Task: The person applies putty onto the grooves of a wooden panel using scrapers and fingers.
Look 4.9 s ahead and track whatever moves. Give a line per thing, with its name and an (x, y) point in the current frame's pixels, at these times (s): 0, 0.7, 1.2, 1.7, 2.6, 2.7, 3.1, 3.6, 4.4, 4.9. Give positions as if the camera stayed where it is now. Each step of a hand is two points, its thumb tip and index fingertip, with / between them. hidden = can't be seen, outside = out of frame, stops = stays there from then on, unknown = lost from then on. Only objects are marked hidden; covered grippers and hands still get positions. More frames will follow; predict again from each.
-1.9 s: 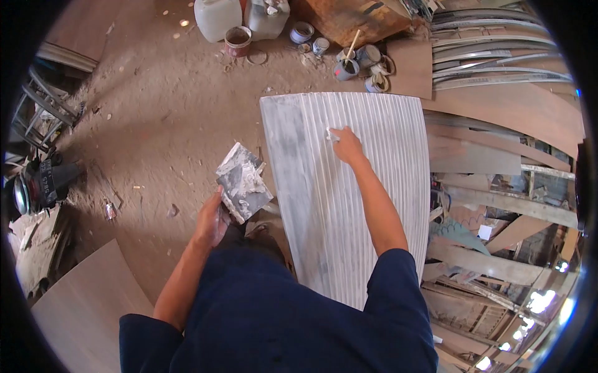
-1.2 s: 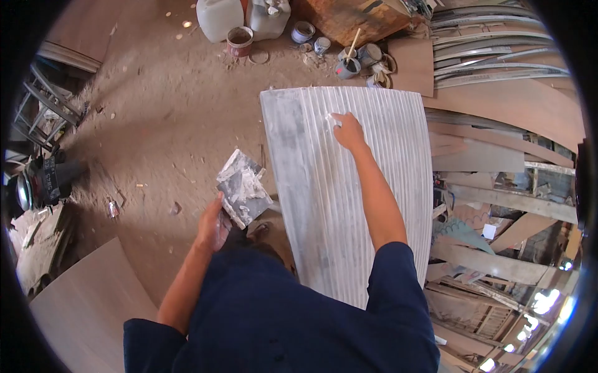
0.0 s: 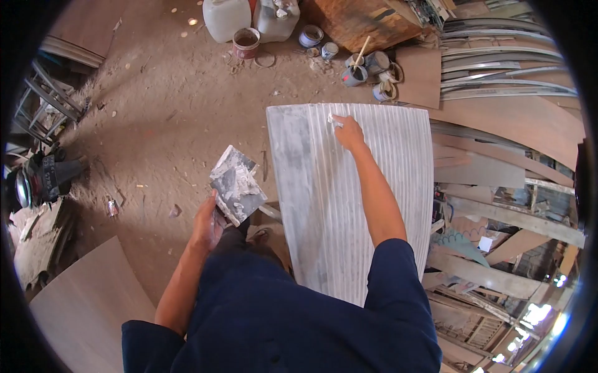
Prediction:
wide metal scraper loaded with putty: (236, 185) (241, 210) (237, 214) (241, 211) (243, 251) (241, 254) (246, 273) (259, 280) (241, 248) (243, 244)
small putty scraper: (335, 121) (336, 145) (337, 134) (337, 146) (342, 194) (342, 198) (343, 216) (345, 238) (338, 180) (340, 189)
left hand: (212, 192)/(228, 191) (216, 217)/(234, 213) (213, 223)/(230, 218) (216, 219)/(233, 215) (220, 258)/(236, 252) (218, 262)/(234, 255) (223, 282)/(239, 273) (236, 288)/(251, 279) (218, 256)/(233, 247) (219, 252)/(233, 243)
right hand: (338, 129)/(334, 118) (341, 153)/(337, 140) (341, 144)/(337, 129) (344, 154)/(336, 140) (347, 202)/(342, 185) (348, 208)/(342, 192) (349, 226)/(344, 210) (348, 245)/(344, 232) (344, 191)/(341, 173) (345, 201)/(342, 182)

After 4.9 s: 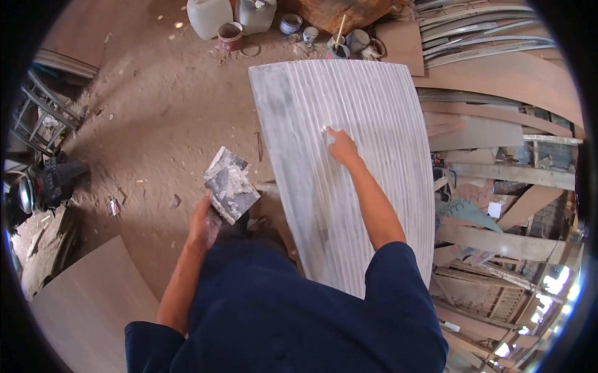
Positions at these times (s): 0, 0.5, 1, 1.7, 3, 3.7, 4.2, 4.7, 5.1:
wide metal scraper loaded with putty: (231, 185) (237, 213) (236, 231) (240, 249) (245, 175) (279, 158) (276, 223) (268, 289) (263, 294)
small putty scraper: (328, 134) (328, 142) (333, 156) (338, 181) (332, 143) (287, 187) (274, 260) (265, 321) (260, 323)
left hand: (206, 193)/(221, 188) (214, 223)/(230, 217) (213, 243)/(227, 233) (218, 260)/(232, 252) (219, 179)/(234, 182) (257, 149)/(273, 155) (252, 214)/(269, 216) (253, 282)/(266, 282) (246, 288)/(258, 289)
right hand: (335, 146)/(328, 128) (336, 157)/(331, 139) (339, 169)/(334, 150) (342, 195)/(339, 174) (329, 150)/(334, 141) (285, 184)/(292, 174) (264, 259)/(281, 249) (258, 323)/(271, 315) (257, 325)/(267, 317)

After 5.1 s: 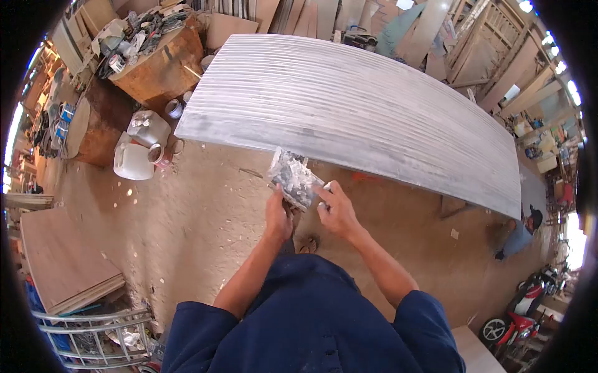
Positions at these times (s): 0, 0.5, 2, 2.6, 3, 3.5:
wide metal scraper loaded with putty: (295, 178) (278, 144) (270, 215) (272, 212) (273, 209) (265, 203)
small putty scraper: (323, 199) (305, 168) (299, 109) (307, 116) (323, 135) hidden
left hand: (278, 184)/(292, 181) (264, 151)/(276, 149) (270, 233)/(271, 223) (270, 231)/(274, 220) (268, 230)/(273, 219) (256, 214)/(265, 207)
right hand: (325, 203)/(318, 186) (301, 170)/(295, 158) (304, 109)/(294, 109) (313, 114)/(302, 114) (327, 139)/(316, 132) (303, 222)/(291, 213)

